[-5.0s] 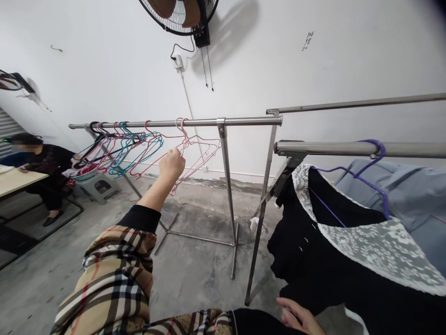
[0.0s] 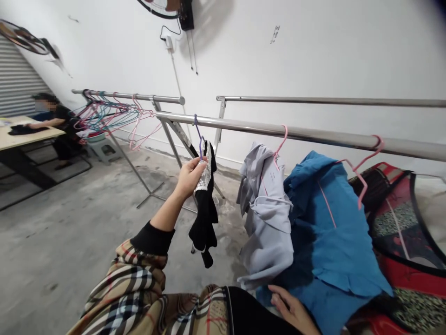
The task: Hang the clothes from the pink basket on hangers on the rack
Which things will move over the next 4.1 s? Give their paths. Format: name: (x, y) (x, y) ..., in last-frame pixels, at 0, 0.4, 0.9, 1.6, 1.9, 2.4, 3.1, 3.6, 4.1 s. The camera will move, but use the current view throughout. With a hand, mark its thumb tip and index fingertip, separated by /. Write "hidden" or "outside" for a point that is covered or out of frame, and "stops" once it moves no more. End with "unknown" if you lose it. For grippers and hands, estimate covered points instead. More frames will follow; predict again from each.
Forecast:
black top with white lace: (204, 209) (217, 219) (219, 219) (205, 226) (200, 223) (210, 220) (207, 234) (233, 258) (247, 299)
purple hanger: (201, 146) (212, 149) (211, 153) (210, 152) (209, 150) (207, 164) (183, 169) stops
left hand: (208, 163)/(208, 160) (219, 166)/(220, 161) (219, 183)/(218, 184) (198, 220)/(196, 215) (191, 216)/(185, 218) (197, 225)/(199, 223) (203, 218)/(207, 212) (244, 239)/(254, 206) (299, 234)/(292, 219)
right hand: (273, 296)/(263, 291) (278, 315)/(266, 305) (247, 293)/(238, 295) (206, 161)/(204, 159) (204, 158)/(202, 156) (203, 155)/(200, 156) (195, 212)/(206, 189) (223, 261)/(224, 254) (243, 309)/(245, 291)

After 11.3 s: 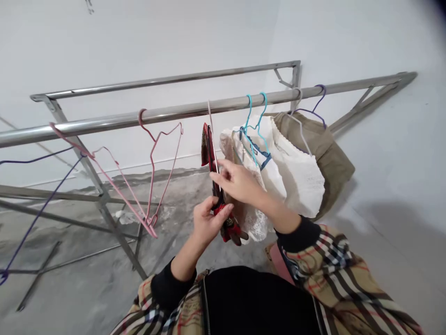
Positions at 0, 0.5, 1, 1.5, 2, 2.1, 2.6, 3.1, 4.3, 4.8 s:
red and black patterned top: (220, 191) (217, 206) (233, 228) (255, 257) (242, 251) (240, 245) (245, 244) (260, 243) (247, 258) hidden
cream lace top: (247, 200) (247, 200) (247, 200) (253, 200) (253, 218) (250, 220) (254, 230) (267, 228) (259, 255) (258, 263)
white top with blue trim: (265, 167) (265, 167) (265, 167) (265, 167) (265, 167) (265, 167) (268, 189) (269, 183) (248, 182) (257, 193)
left hand: (228, 204)/(219, 214) (224, 218)/(222, 220) unknown
right hand: (214, 175)/(213, 167) (191, 165)/(197, 175) (252, 150)/(252, 153) (246, 152)/(248, 163) (270, 143)/(265, 154) (275, 148)/(269, 149) (259, 148)/(256, 156) (265, 150)/(257, 155) (263, 152)/(255, 156) (263, 149)/(268, 163)

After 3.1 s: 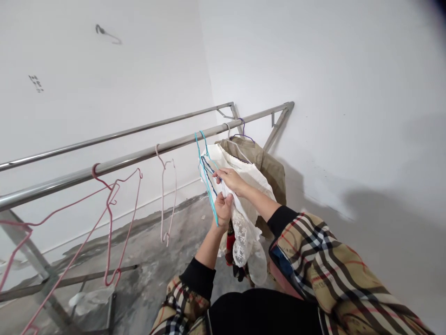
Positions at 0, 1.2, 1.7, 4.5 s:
red and black patterned top: (233, 256) (223, 276) hidden hidden
cream lace top: (242, 240) (240, 271) (241, 280) (321, 273)
white top with blue trim: (230, 197) (214, 202) (223, 209) (311, 258)
plain white top: (254, 181) (254, 181) (254, 181) (244, 185)
left hand: (231, 192)/(231, 190) (242, 228)/(231, 241) (248, 234)/(235, 248) (260, 178)/(239, 165)
right hand: (217, 172)/(213, 177) (216, 173)/(211, 179) (216, 171)/(222, 181) (294, 221)/(284, 215)

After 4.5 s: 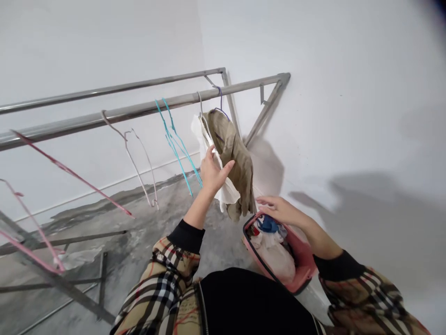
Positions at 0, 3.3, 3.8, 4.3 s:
plain white top: (216, 167) (240, 222) (240, 201) (235, 226)
khaki garment: (236, 163) (220, 169) (218, 177) (215, 172)
left hand: (233, 162)/(213, 145) (244, 162)/(239, 169) (240, 154)/(239, 159) (230, 166)/(228, 168)
right hand: (260, 207)/(253, 201) (243, 178)/(239, 172) (236, 183)/(234, 174) (234, 187)/(232, 179)

